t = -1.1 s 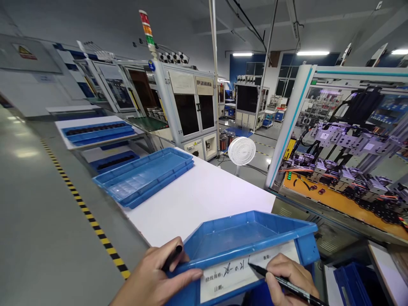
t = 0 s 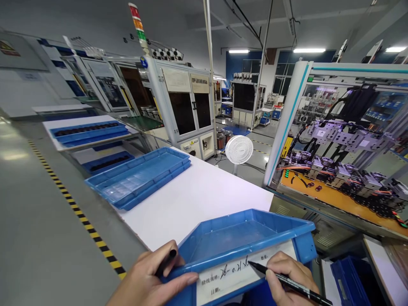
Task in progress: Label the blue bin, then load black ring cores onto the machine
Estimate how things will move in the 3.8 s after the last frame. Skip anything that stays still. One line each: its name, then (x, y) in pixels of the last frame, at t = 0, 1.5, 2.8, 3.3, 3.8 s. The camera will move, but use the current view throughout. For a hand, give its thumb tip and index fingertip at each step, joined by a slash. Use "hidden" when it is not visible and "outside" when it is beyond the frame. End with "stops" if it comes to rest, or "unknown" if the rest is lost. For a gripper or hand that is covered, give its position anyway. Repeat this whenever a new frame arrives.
black marker pen: (288, 282) hidden (319, 272) (319, 271) (357, 255)

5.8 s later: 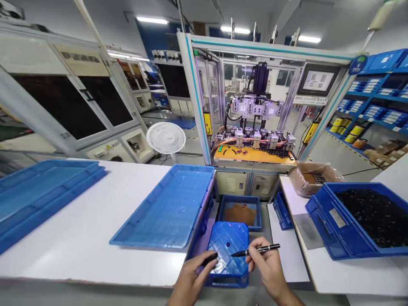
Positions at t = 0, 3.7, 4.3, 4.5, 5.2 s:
black marker pen: (257, 250) (209, 162) (221, 155) stops
left hand: (213, 262)/(215, 258) (212, 164)/(210, 168) (219, 154)/(217, 155) stops
right hand: (249, 248)/(246, 253) (227, 154)/(225, 154) (247, 157)/(244, 157) (246, 158)/(244, 158) (267, 154)/(268, 155)

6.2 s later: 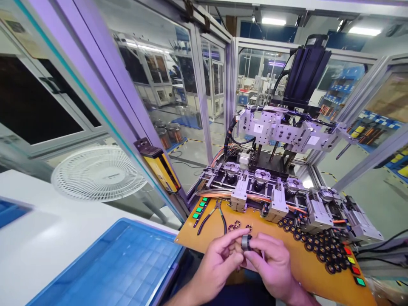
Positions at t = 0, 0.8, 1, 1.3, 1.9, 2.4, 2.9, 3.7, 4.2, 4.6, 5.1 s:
black ring core: (245, 242) (240, 209) (240, 166) (232, 160) (232, 165) stops
black ring core: hidden hidden hidden hidden hidden hidden hidden (312, 248) (258, 248) (250, 235) (264, 170)
left hand: (243, 254)/(249, 233) (223, 237)/(219, 223) (217, 230)/(216, 221) (215, 227)/(216, 220) (217, 227)/(219, 221) (217, 228)/(219, 222) (219, 229)/(220, 224) (223, 234)/(219, 227) (256, 248)/(261, 245) (244, 245)/(246, 228) (219, 228)/(219, 225)
right hand: (245, 252)/(241, 254) (239, 213)/(239, 217) (239, 169)/(239, 171) (229, 163)/(231, 163) (230, 166)/(231, 166) (240, 171)/(231, 169) (285, 201)/(281, 186) (311, 251)/(305, 248) (263, 255)/(258, 253) (254, 235)/(250, 239) (264, 173)/(262, 174)

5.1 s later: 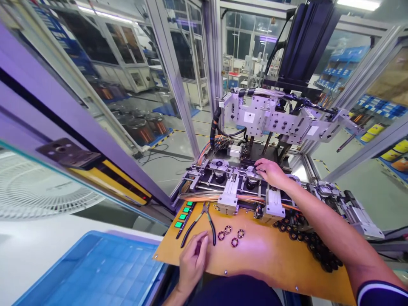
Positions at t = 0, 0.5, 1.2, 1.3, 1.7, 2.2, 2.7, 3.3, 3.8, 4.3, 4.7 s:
black ring core: hidden hidden hidden hidden hidden (331, 271) (275, 280) (263, 270) (296, 175) (293, 177) (293, 177)
left hand: (206, 240)/(207, 234) (207, 240)/(204, 233) (208, 240)/(205, 232) (209, 240)/(206, 232) (205, 246)/(201, 239) (235, 251)/(232, 241) (271, 291)/(275, 273) (257, 276)/(266, 266) (212, 243)/(207, 228) stops
right hand: (258, 171)/(255, 172) (256, 173)/(255, 174) (267, 181)/(253, 176) (267, 179)/(255, 174) (340, 252)/(338, 242) (328, 275)/(322, 271) (275, 290)/(271, 287) (261, 281)/(255, 277) (298, 179)/(295, 180) (294, 179)/(291, 180) (293, 180)/(290, 181)

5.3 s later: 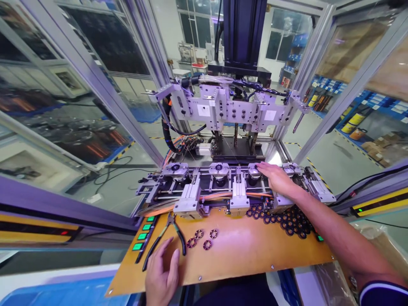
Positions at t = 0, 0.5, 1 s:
black ring core: hidden (298, 230) (265, 261)
left hand: (177, 252)/(171, 240) (174, 263)/(170, 248) (244, 275)/(248, 257)
right hand: (270, 176)/(254, 169) (299, 232)/(296, 228) (270, 266)/(265, 264)

